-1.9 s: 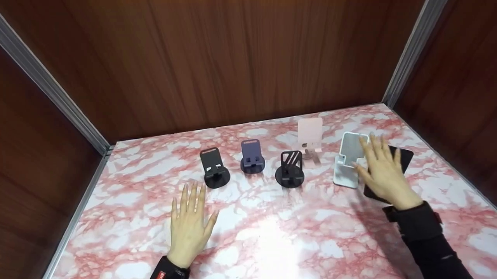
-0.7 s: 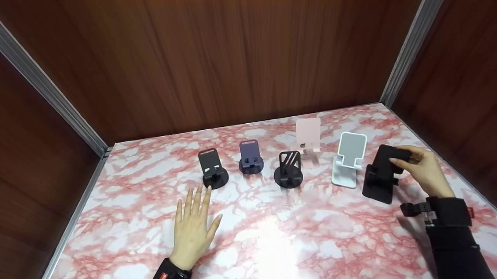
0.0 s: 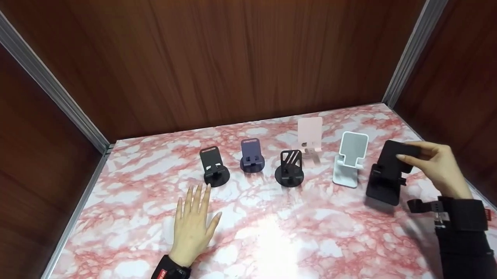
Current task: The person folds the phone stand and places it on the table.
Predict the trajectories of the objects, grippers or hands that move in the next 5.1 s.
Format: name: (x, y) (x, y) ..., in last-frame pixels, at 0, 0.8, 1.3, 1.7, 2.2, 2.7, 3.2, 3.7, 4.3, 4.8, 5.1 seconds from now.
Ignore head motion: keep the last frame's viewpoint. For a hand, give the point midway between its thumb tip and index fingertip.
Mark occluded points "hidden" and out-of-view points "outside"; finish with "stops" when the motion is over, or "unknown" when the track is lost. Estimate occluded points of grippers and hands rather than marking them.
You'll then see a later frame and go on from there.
black folding phone stand with rectangular base: (391, 172) (380, 176) (360, 175) (333, 172) (295, 175) (274, 175) (264, 180) stops
right hand: (401, 149) (387, 150) (365, 148) (338, 145) (302, 150) (279, 150) (266, 156) stops

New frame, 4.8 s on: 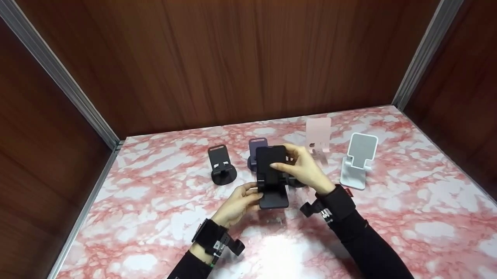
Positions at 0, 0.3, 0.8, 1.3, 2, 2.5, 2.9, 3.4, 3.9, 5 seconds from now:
black folding phone stand with rectangular base: (272, 177) (272, 178) (273, 179) (274, 180) (271, 179) (268, 179) (262, 177) (262, 176) (255, 172) (253, 167)
left hand: (268, 187) (269, 187) (270, 189) (269, 188) (266, 185) (261, 181) (256, 178) (258, 172) (248, 170) (246, 167)
right hand: (274, 157) (275, 158) (276, 157) (277, 157) (277, 157) (275, 158) (270, 167) (268, 170) (262, 170) (270, 162)

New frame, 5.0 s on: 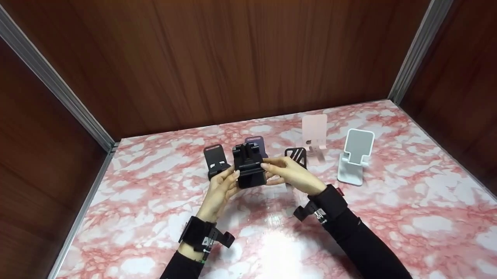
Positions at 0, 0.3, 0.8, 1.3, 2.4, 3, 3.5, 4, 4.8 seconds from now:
black folding phone stand with rectangular base: (249, 166) (250, 166) (250, 165) (250, 164) (251, 163) (255, 161) (271, 161) (295, 165) (341, 173)
left hand: (242, 166) (243, 167) (243, 168) (243, 168) (244, 169) (244, 167) (238, 171) (229, 176) (216, 185)
right hand: (266, 161) (266, 163) (266, 164) (267, 164) (268, 165) (274, 163) (289, 162) (314, 168) (360, 176)

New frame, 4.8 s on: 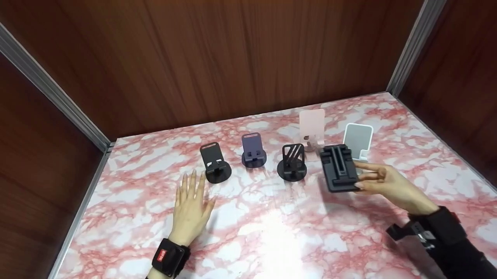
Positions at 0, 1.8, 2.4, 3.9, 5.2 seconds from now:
black folding phone stand with rectangular base: (339, 168) (393, 173) (394, 174) (389, 177) (389, 177)
left hand: (213, 184) (205, 185) (209, 185) (226, 178) (245, 177)
right hand: (358, 171) (410, 175) (414, 176) (376, 150) (366, 149)

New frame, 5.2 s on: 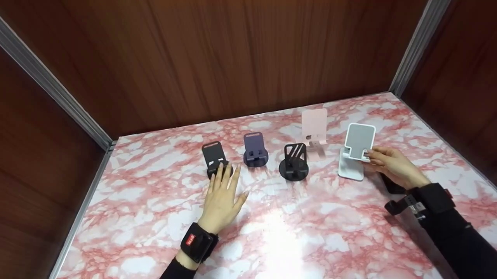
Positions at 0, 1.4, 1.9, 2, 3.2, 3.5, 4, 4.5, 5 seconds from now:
white folding phone stand: (356, 151) (353, 147) (338, 149) (332, 151) (284, 170) (282, 172) (284, 174) (286, 178) (287, 180)
left hand: (247, 177) (245, 177) (251, 175) (255, 175) (274, 178) (275, 181) (277, 182) (279, 186) (281, 188)
right hand: (369, 149) (366, 137) (351, 139) (346, 140) (295, 159) (292, 161) (294, 156) (292, 164) (292, 164)

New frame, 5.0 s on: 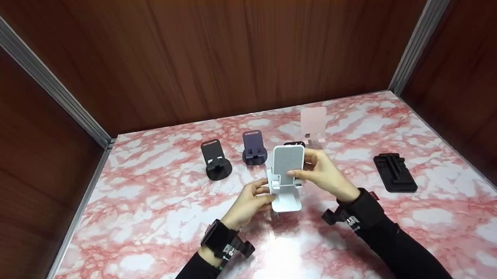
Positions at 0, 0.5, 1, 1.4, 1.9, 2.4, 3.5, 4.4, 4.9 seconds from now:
white folding phone stand: (286, 178) (287, 181) (287, 183) (283, 183) (281, 181) (274, 173) (267, 166) (271, 169) (286, 170)
left hand: (280, 186) (281, 186) (282, 187) (275, 180) (274, 175) (266, 173) (261, 172) (266, 175) (267, 173)
right hand: (290, 162) (291, 161) (291, 164) (284, 169) (284, 170) (286, 170) (285, 163) (285, 171) (300, 172)

